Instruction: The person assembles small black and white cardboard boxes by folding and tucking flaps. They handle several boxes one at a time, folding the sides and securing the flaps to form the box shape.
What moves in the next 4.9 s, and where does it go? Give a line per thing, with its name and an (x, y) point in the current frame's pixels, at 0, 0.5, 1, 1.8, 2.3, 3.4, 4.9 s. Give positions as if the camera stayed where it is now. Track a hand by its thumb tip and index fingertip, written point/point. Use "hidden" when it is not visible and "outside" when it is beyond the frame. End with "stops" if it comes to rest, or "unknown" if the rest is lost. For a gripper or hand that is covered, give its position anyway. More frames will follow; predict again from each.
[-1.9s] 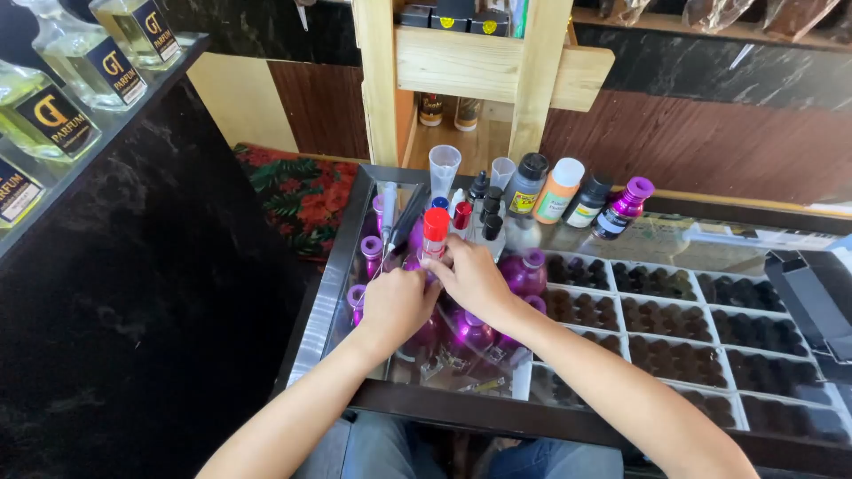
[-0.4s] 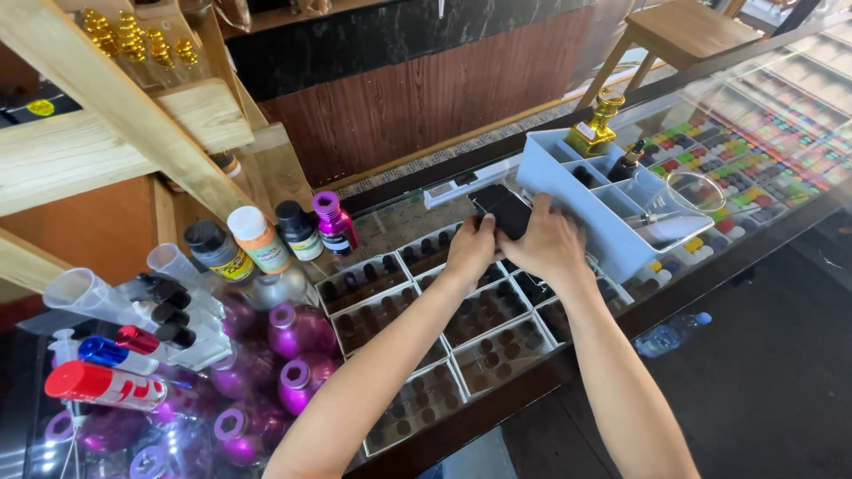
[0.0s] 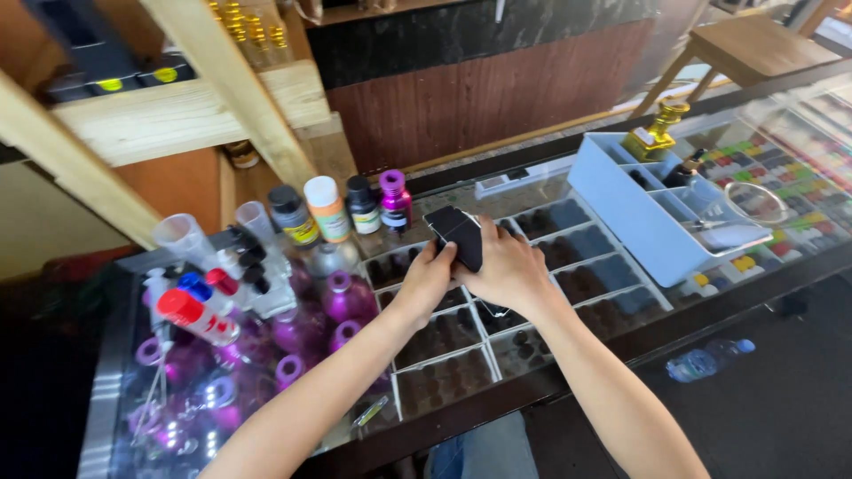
black cardboard box: (461, 239) (399, 265) (267, 329) (270, 345) (269, 375) (257, 333) (265, 332)
bunch of flat white boxes: hidden (511, 284) (476, 256) stops
left hand: (461, 235)/(451, 238) (399, 276)/(395, 256) (302, 321)/(310, 301) (303, 334)/(306, 306) (304, 333)/(313, 315) (311, 333)/(293, 277) (320, 342)/(291, 279)
right hand: (452, 269)/(480, 225) (418, 278)/(438, 232) (296, 263)/(323, 222) (319, 284)/(322, 238) (318, 339)/(305, 315) (320, 288)/(304, 271) (315, 294)/(314, 288)

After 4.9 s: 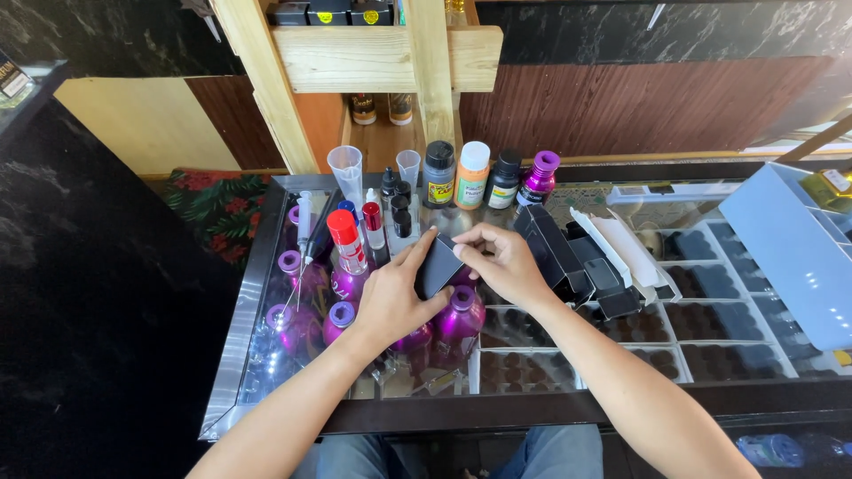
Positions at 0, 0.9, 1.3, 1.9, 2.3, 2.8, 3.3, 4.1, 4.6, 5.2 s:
black cardboard box: (438, 266) (450, 282) (443, 264) (432, 276) (421, 287) (429, 295) (428, 286) (455, 252) (455, 243) (454, 244)
clear perfume bottle with black cap: (402, 236) (402, 236) (402, 236) (402, 236) (402, 236) (405, 238) (456, 225) (461, 217) (459, 228) hidden
left hand: (448, 295)/(434, 230) (462, 305)/(438, 260) (444, 294)/(419, 255) (435, 304)/(423, 258) (436, 311)/(426, 266) (429, 321)/(423, 275) (432, 312)/(421, 265) (461, 266)/(447, 233) (445, 267)/(439, 260) (439, 252)/(429, 225)
right hand: (456, 250)/(454, 244) (471, 300)/(441, 262) (458, 285)/(473, 246) (463, 297)/(452, 247) (445, 311)/(437, 239) (406, 244)/(412, 220) (468, 215)/(468, 224) (467, 220)/(462, 208) (498, 215)/(471, 185) (467, 227)/(462, 200)

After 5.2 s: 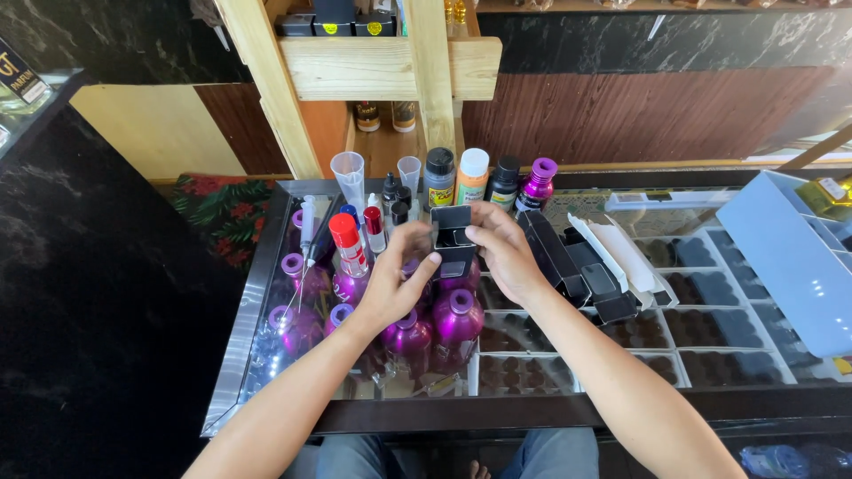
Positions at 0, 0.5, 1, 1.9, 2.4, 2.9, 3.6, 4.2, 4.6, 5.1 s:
black cardboard box: (453, 247) (450, 254) (452, 256) (457, 225) (448, 205) stops
black cardboard box: (552, 253) (552, 253) (552, 253) (552, 253) (552, 253) (530, 245) (448, 291) (437, 256) stops
left hand: (438, 255)/(429, 229) (438, 249)/(433, 239) (438, 246)/(443, 235) (444, 274)/(444, 253) (442, 275)/(442, 270) (443, 279)/(447, 277) (434, 258)/(422, 250) (455, 280)/(437, 226) (455, 279)/(441, 230) (447, 282)/(431, 228)
right hand: (465, 231)/(461, 205) (463, 241)/(459, 227) (461, 242)/(458, 233) (460, 233)/(462, 204) (468, 232)/(482, 204) (517, 260)/(531, 226) (451, 266)/(456, 227) (457, 243)/(453, 223) (458, 242)/(467, 223) (449, 247)/(448, 237)

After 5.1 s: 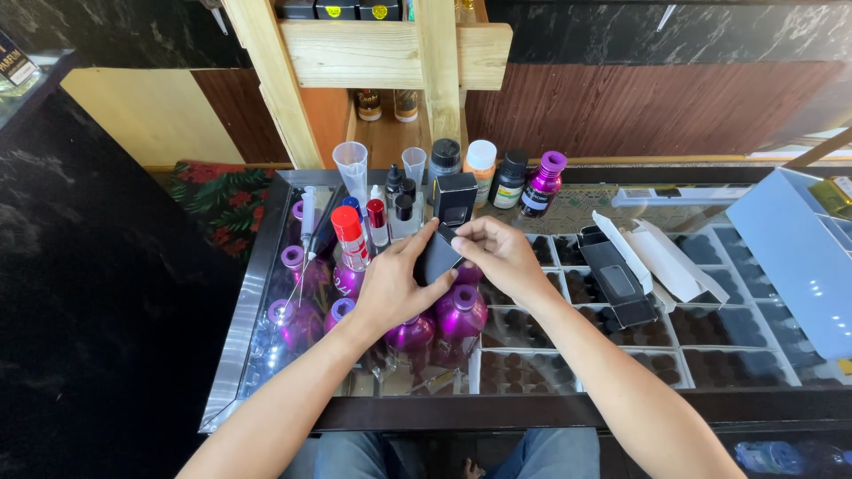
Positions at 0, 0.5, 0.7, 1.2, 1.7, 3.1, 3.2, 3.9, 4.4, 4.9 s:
black cardboard box: (438, 255) (436, 256) (439, 266) (453, 271) (443, 260) (425, 276) (430, 275) (448, 256) stops
clear perfume bottle with black cap: (405, 220) (405, 220) (405, 220) (405, 220) (405, 220) (451, 231) (453, 237) (479, 220) (452, 240) hidden
left hand: (451, 277)/(435, 222) (452, 269)/(442, 216) (441, 254)/(435, 222) (461, 289)/(445, 255) (446, 284)/(425, 246) (430, 296)/(399, 264) (435, 294)/(403, 259) (454, 269)/(431, 227) (446, 273)/(441, 255) (450, 279)/(444, 247)
right hand: (454, 241)/(453, 231) (443, 249)/(441, 234) (431, 289)/(449, 231) (467, 279)/(448, 247) (474, 272)/(461, 234) (464, 217)/(465, 214) (464, 222)/(466, 218) (481, 209)/(480, 193) (445, 252)/(447, 232) (482, 244)/(456, 220)

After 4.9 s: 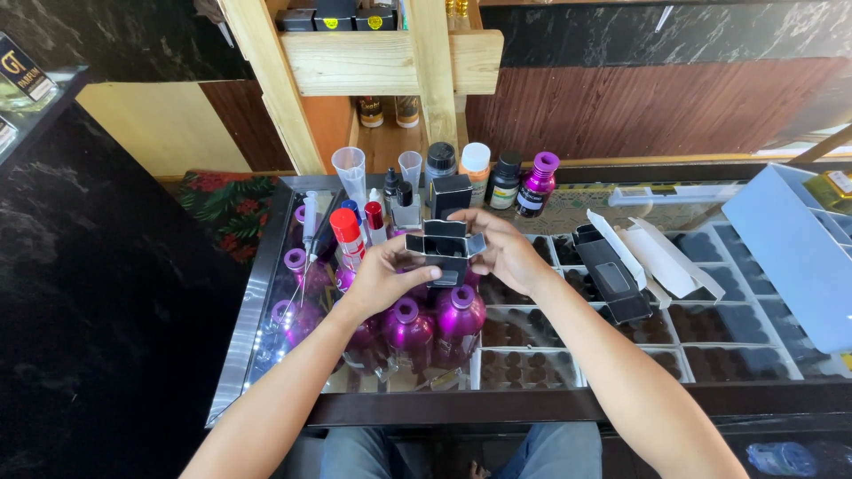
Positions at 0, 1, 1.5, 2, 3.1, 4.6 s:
black cardboard box: (445, 255) (442, 264) (444, 262) (462, 231) (457, 214) (457, 214)
black cardboard box: (612, 275) (612, 275) (612, 275) (612, 275) (618, 268) (417, 271)
left hand: (446, 277)/(440, 246) (429, 259)/(418, 242) (437, 265)/(430, 253) (439, 273)/(433, 241) (523, 297)/(527, 282) (419, 272)/(422, 244)
right hand: (477, 243)/(452, 221) (453, 256)/(449, 240) (449, 267)/(448, 255) (461, 254)/(475, 220) (588, 259)/(594, 241) (437, 263)/(438, 228)

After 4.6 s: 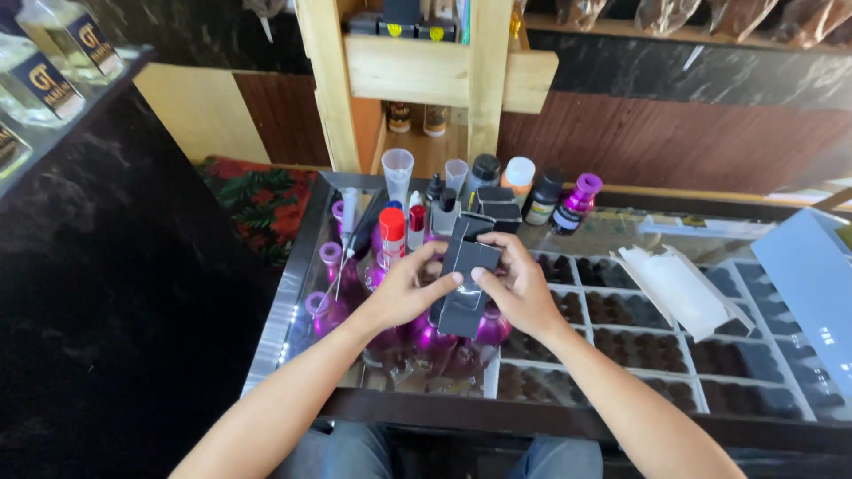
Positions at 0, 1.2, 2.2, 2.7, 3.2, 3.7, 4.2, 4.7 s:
black cardboard box: (466, 277) (477, 275) (480, 272) (481, 274) (479, 276) (492, 274) (485, 285) (480, 288)
left hand: (462, 278)/(466, 251) (446, 260)/(447, 229) (472, 295)/(465, 232) (472, 294)/(471, 244) (463, 275)/(452, 233) (465, 277)/(438, 260) (468, 311)/(453, 265) (460, 313)/(442, 268)
right hand: (477, 271)/(481, 237) (485, 279)/(487, 263) (489, 273)/(490, 253) (480, 276)/(484, 259) (462, 305)/(475, 237) (466, 304)/(469, 243) (471, 302)/(492, 257) (495, 296)/(484, 291)

